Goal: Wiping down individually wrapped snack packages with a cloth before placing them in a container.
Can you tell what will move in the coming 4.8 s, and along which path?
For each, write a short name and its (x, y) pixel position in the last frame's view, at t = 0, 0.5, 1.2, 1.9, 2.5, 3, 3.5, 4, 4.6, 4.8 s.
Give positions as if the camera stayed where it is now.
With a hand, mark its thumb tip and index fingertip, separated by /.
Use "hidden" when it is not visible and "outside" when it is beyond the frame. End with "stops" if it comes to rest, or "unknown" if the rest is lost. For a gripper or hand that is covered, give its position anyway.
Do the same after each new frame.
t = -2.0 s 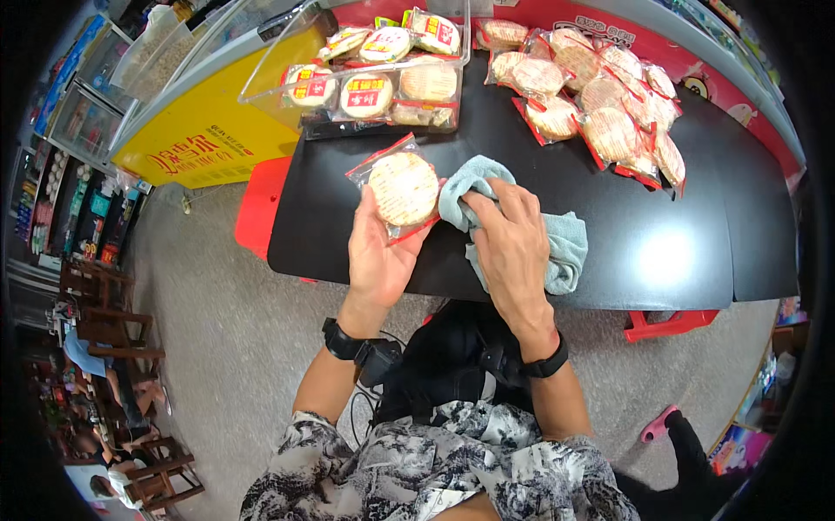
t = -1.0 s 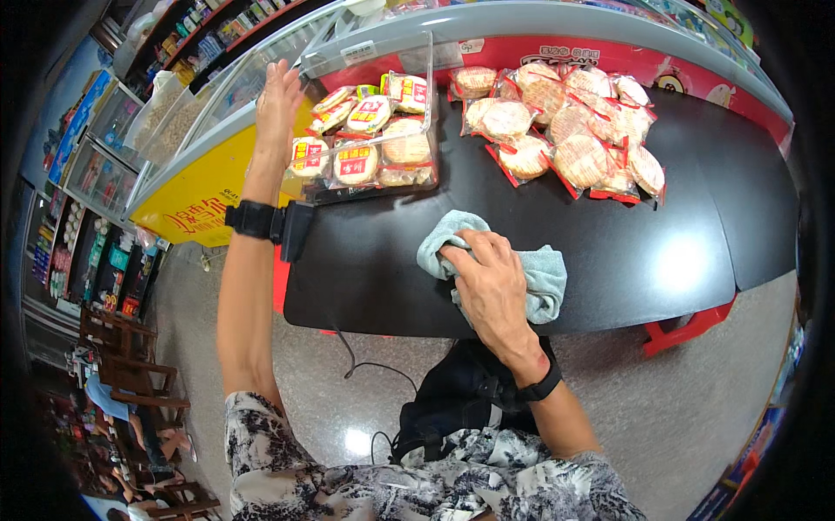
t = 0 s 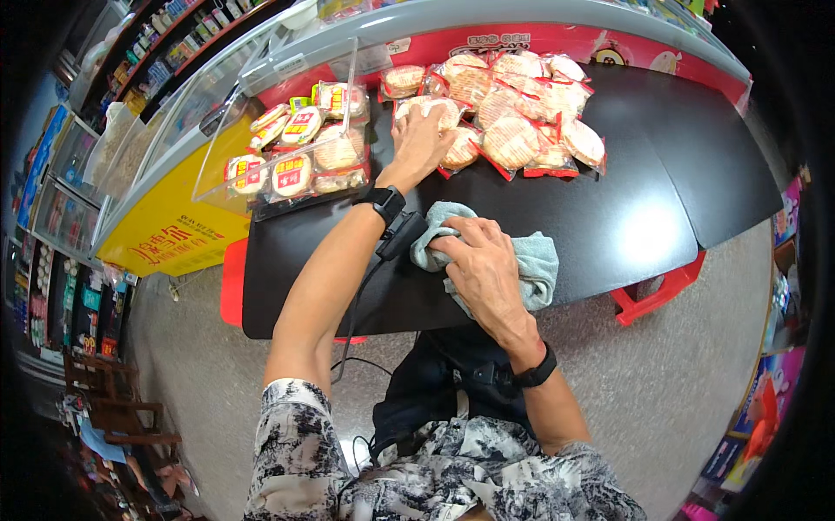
light blue-green cloth: (496, 257) (496, 258) (429, 277) (460, 259) (472, 271) (473, 276) (474, 275) (457, 273) (458, 281) (458, 282)
red-edged rice cracker packet: (437, 113) (415, 197) (403, 250) (387, 277) (383, 264) (370, 258) (368, 262) (378, 266) (368, 258) (371, 245)
left hand: (454, 134)/(441, 106) (414, 232)/(401, 166) (402, 311)/(337, 231) (405, 305)/(347, 233) (404, 290)/(354, 237) (383, 278)/(342, 240) (357, 283)/(373, 256) (372, 276)/(377, 251) (359, 291)/(368, 257) (363, 263)/(363, 232)
right hand: (459, 262)/(444, 244) (474, 256)/(461, 237) (390, 303)/(373, 287) (424, 263)/(421, 236) (437, 287)/(428, 254) (441, 291)/(428, 265) (444, 276)/(433, 250) (417, 290)/(404, 259) (418, 317)/(406, 292) (419, 312)/(413, 298)

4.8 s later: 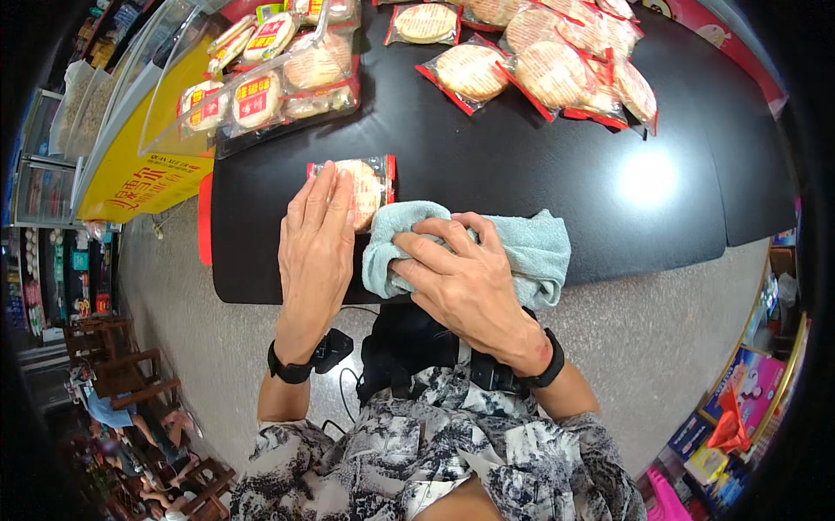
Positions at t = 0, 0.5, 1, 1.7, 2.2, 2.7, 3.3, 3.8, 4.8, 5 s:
light blue-green cloth: (470, 247) (473, 258) (438, 238) (459, 210) (470, 216) (431, 241) (462, 234) (470, 230) (432, 218) (439, 239)
red-edged rice cracker packet: (357, 193) (344, 214) (330, 204) (373, 222) (342, 206) (337, 200) (340, 202) (302, 200) (354, 206) (343, 205)
left hand: (348, 215)/(346, 176) (355, 249)/(333, 195) (268, 210)/(335, 177) (314, 217)/(369, 186) (284, 206)/(356, 172) (285, 208)/(354, 171) (372, 247)/(342, 187) (328, 214)/(318, 188) (346, 224)/(345, 201) (321, 219)/(323, 200)
right hand: (420, 282)/(412, 267) (430, 287)/(424, 277) (433, 275)/(427, 248) (427, 208)/(410, 171) (450, 211)/(437, 174) (391, 276)/(379, 268) (426, 241)/(416, 229) (447, 230)/(433, 211) (424, 229)/(418, 180) (425, 241)/(416, 207)

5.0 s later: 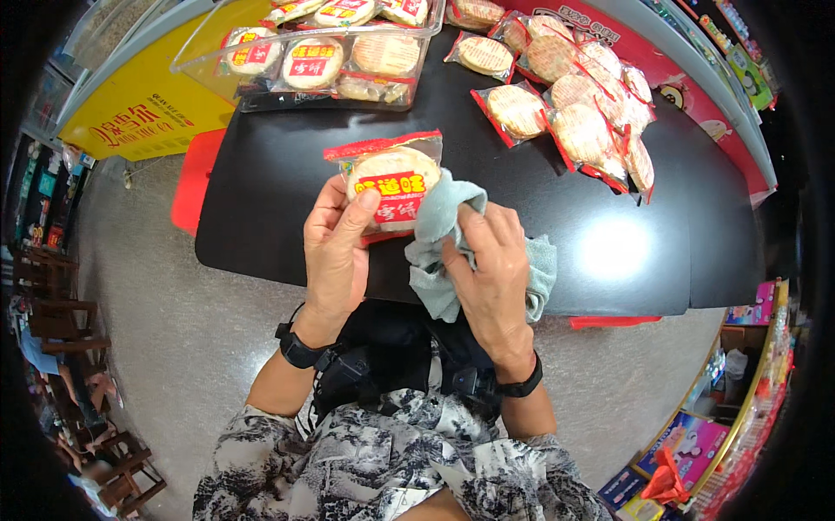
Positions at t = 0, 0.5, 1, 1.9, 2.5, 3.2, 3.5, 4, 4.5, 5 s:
light blue-green cloth: (467, 245) (520, 188) (487, 206) (693, 161) (717, 197) (560, 216) (568, 218) (540, 204) (538, 209) (551, 208)
red-edged rice cracker packet: (391, 186) (407, 196) (421, 216) (402, 206) (408, 208) (395, 202) (401, 205) (427, 264) (432, 259) (439, 232)
left hand: (368, 192)/(369, 175) (381, 199)/(373, 175) (400, 216)/(399, 189) (375, 201)/(379, 180) (383, 202)/(387, 178) (362, 199)/(368, 173) (368, 201)/(371, 175) (424, 254)/(422, 227) (444, 245)/(431, 199) (455, 255)/(436, 205)
right hand: (453, 244)/(458, 209) (526, 202)/(542, 175) (480, 192)/(469, 171) (759, 187)/(749, 159) unknown

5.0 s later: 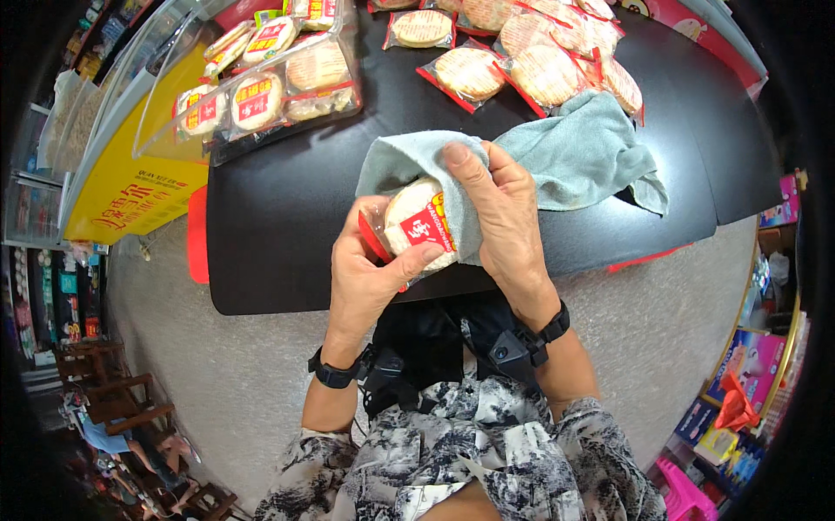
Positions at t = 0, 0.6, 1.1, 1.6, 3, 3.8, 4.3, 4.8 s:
light blue-green cloth: (522, 167) (539, 165) (546, 166) (534, 153) (532, 169) (549, 176) (561, 177) (556, 176)
red-edged rice cracker packet: (415, 227) (370, 204) (382, 187) (397, 214) (429, 238) (405, 257) (201, 131) (317, 10)
left hand: (436, 246)/(406, 201) (356, 212)/(349, 184) (383, 217)/(356, 178) (387, 227)/(370, 183) (428, 244)/(415, 208) (405, 268)/(399, 232) (174, 132)/(184, 112) outside
right hand: (459, 147)/(445, 162) (432, 176)/(437, 186) (468, 154)/(454, 184) (528, 171)/(482, 151) (426, 214)/(433, 185) (458, 225)/(452, 203) (480, 221)/(472, 188) (468, 223)/(468, 200)

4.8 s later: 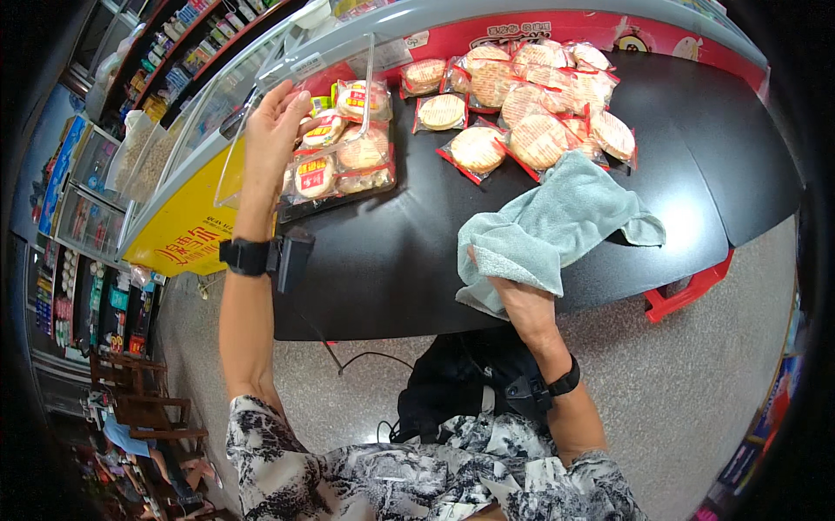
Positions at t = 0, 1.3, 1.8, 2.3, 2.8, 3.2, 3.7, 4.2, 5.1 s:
light blue-green cloth: (555, 228) (555, 231) (558, 230) (559, 238) (554, 240) (555, 240) (506, 240) stops
red-edged rice cracker packet: (476, 150) (447, 196) (386, 236) (433, 242) (436, 244) (435, 247) (431, 243) (438, 256) hidden
left hand: (310, 94)/(304, 85) (447, 228)/(431, 179) (358, 254)/(388, 224) (397, 260)/(432, 234) (401, 263)/(435, 236) (398, 265)/(432, 235) (409, 268)/(433, 236) (414, 289)/(449, 236) (410, 293)/(462, 247)
right hand: (483, 273)/(482, 254) (490, 258)/(492, 245) (621, 203)/(583, 174) (575, 237)/(544, 222) (579, 236)/(554, 211) (571, 251)/(564, 221) (457, 305)/(471, 241) (449, 272)/(468, 231) (452, 277)/(463, 238)

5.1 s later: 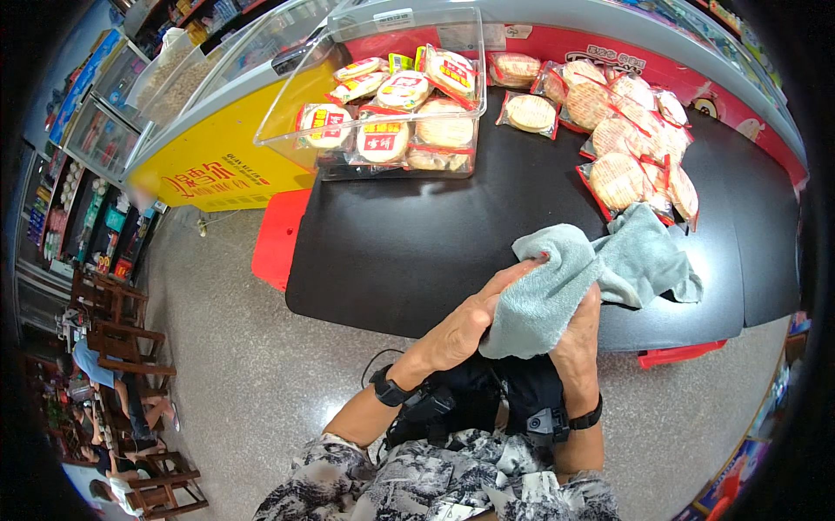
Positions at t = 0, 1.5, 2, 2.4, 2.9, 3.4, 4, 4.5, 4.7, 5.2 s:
light blue-green cloth: (587, 276) (598, 276) (605, 275) (599, 278) (602, 276) (600, 277) (600, 275) (607, 277) (605, 277) (601, 275)
red-edged rice cracker packet: hidden (529, 303) (530, 300) (520, 300) (516, 301) (517, 292) (494, 268) (520, 276) (516, 266) (481, 250)
left hand: (487, 309)/(531, 264) (510, 306)/(542, 282) (501, 296)/(543, 275) (492, 295)/(534, 275) (494, 304)/(515, 270) (524, 316)/(525, 273) (496, 299)/(495, 261) (526, 307)/(525, 268) (508, 289)/(511, 262) (498, 277)/(497, 259)
right hand: (522, 295)/(542, 257) (579, 280)/(581, 259) (594, 278)/(592, 256) (574, 290)/(573, 258) (567, 281)/(584, 259) (570, 276)/(583, 258) (535, 295)/(549, 258) (580, 274)/(575, 255) (580, 269)/(576, 249) (533, 284)/(539, 268)

